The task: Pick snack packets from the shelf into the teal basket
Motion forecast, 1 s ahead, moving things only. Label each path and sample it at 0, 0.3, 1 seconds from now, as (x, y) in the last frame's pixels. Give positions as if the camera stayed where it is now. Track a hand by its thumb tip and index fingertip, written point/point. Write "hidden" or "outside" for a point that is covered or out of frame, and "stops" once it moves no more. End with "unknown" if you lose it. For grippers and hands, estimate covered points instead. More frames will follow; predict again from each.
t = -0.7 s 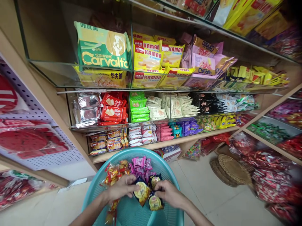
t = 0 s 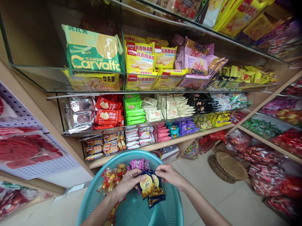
left hand: (147, 177)/(145, 177) (152, 177)/(149, 179) (157, 176)/(156, 179)
right hand: (155, 172)/(157, 176) (155, 171)/(156, 175) (161, 189)/(157, 178)

